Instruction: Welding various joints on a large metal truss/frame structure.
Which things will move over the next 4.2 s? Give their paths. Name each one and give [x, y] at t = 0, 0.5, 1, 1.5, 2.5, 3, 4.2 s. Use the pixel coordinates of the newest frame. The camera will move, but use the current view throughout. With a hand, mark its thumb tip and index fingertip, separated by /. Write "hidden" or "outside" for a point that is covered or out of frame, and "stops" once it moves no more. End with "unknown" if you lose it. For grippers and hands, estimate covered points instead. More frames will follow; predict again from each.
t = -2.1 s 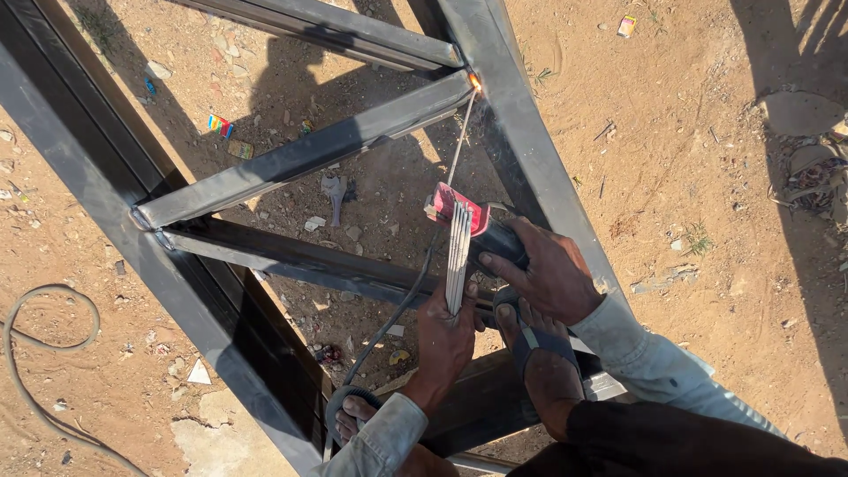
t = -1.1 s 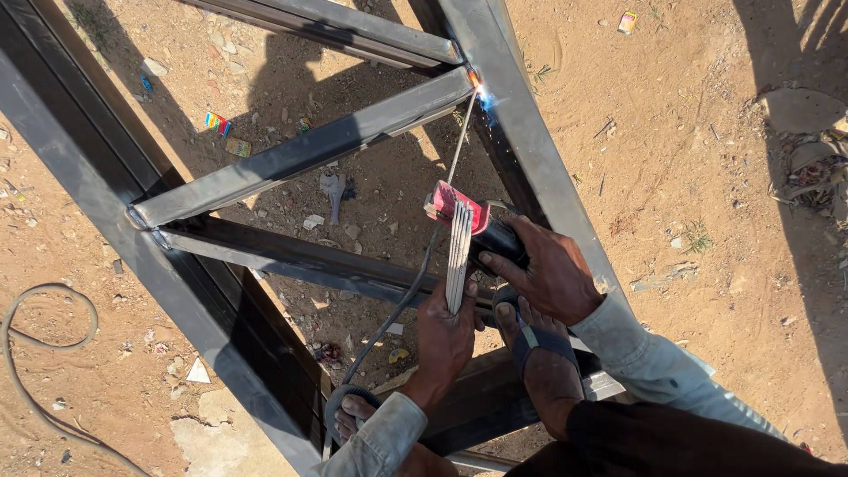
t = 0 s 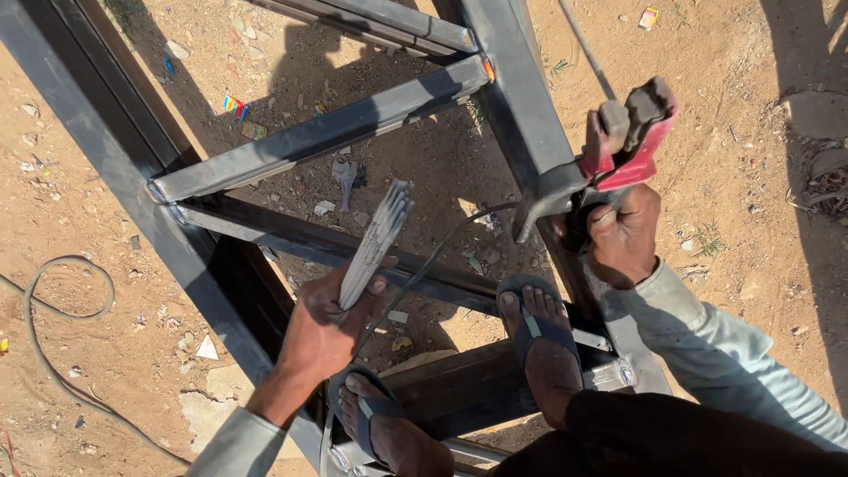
red and black electrode holder with rod: [607, 172] [607, 134] outside [580, 54] outside [480, 76] outside
bundle of welding rods: [372, 249] [197, 289] [260, 249] [260, 277] [297, 319] [65, 219] [191, 388]
left hand: [381, 285]/[390, 272] [225, 327]/[225, 335] [277, 256]/[282, 273] [278, 284]/[285, 302] [298, 307]/[302, 321] [74, 204]/[102, 233] [183, 418]/[180, 419]
right hand: [597, 220]/[575, 212] [722, 57]/[637, 88] unknown

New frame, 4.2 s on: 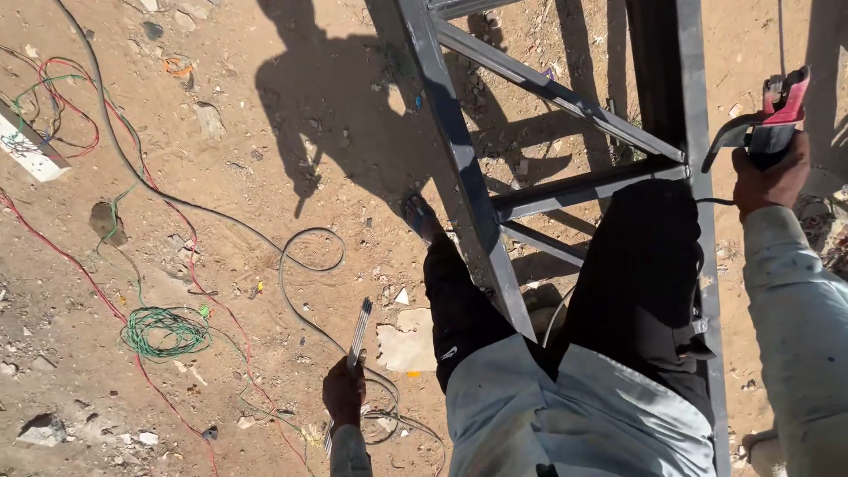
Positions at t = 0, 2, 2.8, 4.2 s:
red and black electrode holder with rod: [772, 126] outside [444, 48] [449, 55]
bundle of welding rods: [358, 338] [330, 133] [405, 115] [421, 106]
left hand: [360, 359]/[354, 359] [347, 141]/[349, 156] [403, 124]/[400, 108] [418, 118]/[410, 76]
right hand: [734, 153]/[759, 139] outside [430, 90]/[442, 48] [431, 98]/[454, 70]

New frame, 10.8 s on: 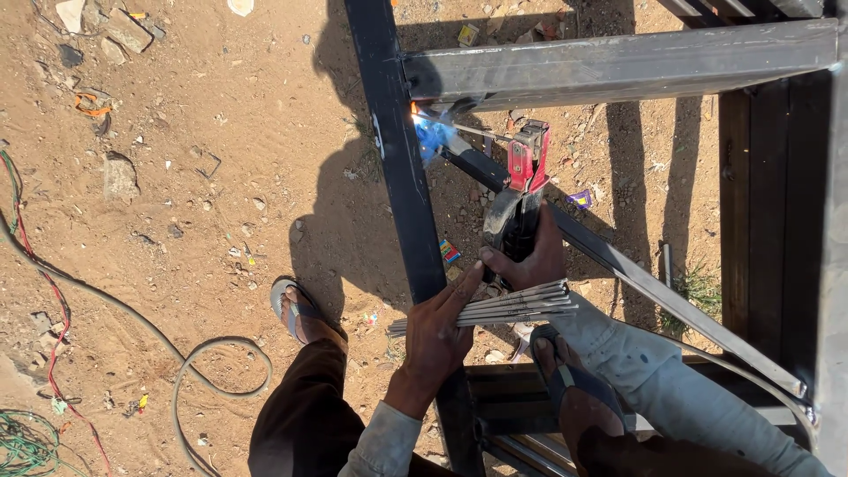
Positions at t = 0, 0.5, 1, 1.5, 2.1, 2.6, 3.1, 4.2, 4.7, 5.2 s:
red and black electrode holder with rod: [519, 195] [523, 195] [520, 194] [516, 194] [516, 195] [515, 196] [514, 195] [480, 227] [442, 198] [429, 201]
bundle of welding rods: [485, 310] [486, 312] [486, 311] [483, 312] [483, 312] [484, 314] [484, 314] [405, 259] [374, 256] [373, 265]
left hand: [476, 306]/[481, 262] [472, 308]/[480, 263] [473, 307]/[480, 263] [473, 309]/[480, 264] [472, 308]/[478, 265] [471, 311]/[480, 266] [471, 310]/[478, 266] [424, 270]/[426, 253] [408, 256]/[424, 238] [396, 256]/[414, 238]
right hand: [483, 252]/[521, 209] [484, 251]/[520, 197] [482, 251]/[512, 196] [479, 252]/[512, 197] [480, 253]/[512, 195] [480, 256]/[513, 197] [478, 253]/[514, 193] [476, 258]/[487, 198] [476, 248]/[485, 183] [453, 242]/[462, 184]

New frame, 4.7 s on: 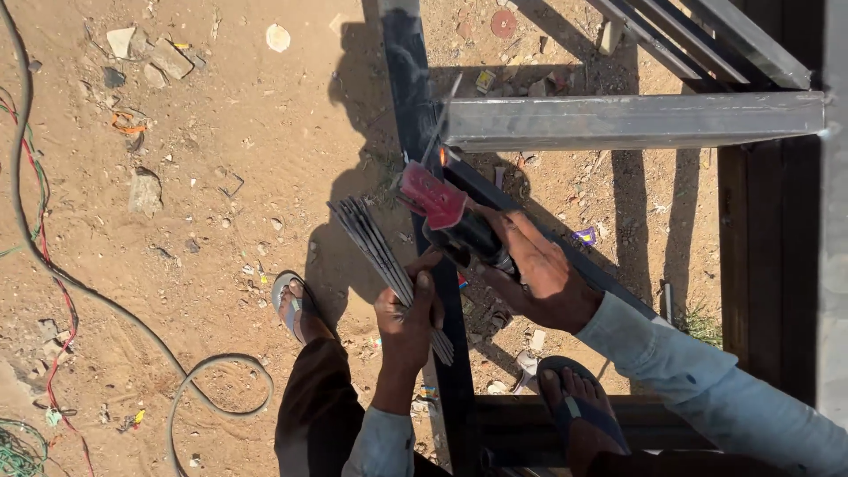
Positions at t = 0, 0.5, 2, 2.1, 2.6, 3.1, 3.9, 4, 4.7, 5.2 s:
red and black electrode holder with rod: [457, 223] [445, 226] [439, 211] stops
right hand: [486, 270]/[496, 210] [465, 263]/[475, 211] [461, 250]/[474, 203] stops

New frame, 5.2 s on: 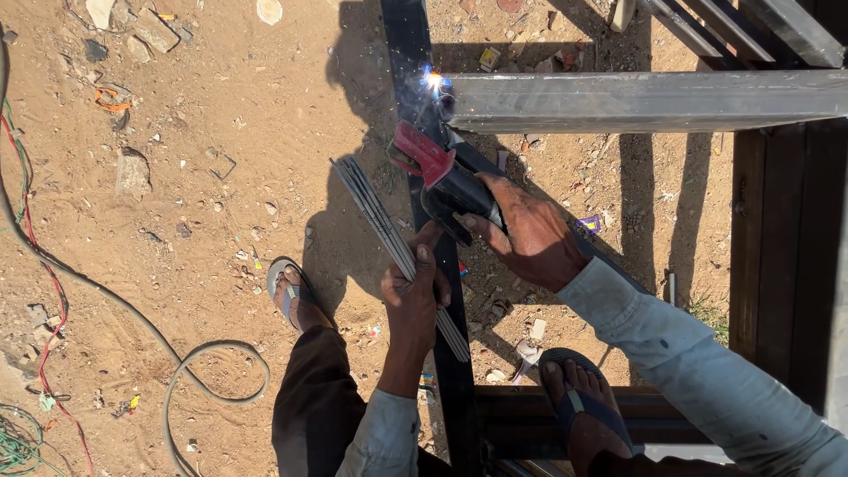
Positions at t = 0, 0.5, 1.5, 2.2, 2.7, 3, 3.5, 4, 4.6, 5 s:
right hand: [472, 223]/[484, 174] [483, 227]/[485, 174] [478, 225]/[483, 176] [489, 227]/[484, 175] [481, 225]/[485, 174] [489, 228]/[484, 174] [488, 226]/[486, 174] [486, 227]/[485, 173] [480, 223]/[485, 172] [480, 224]/[483, 174]

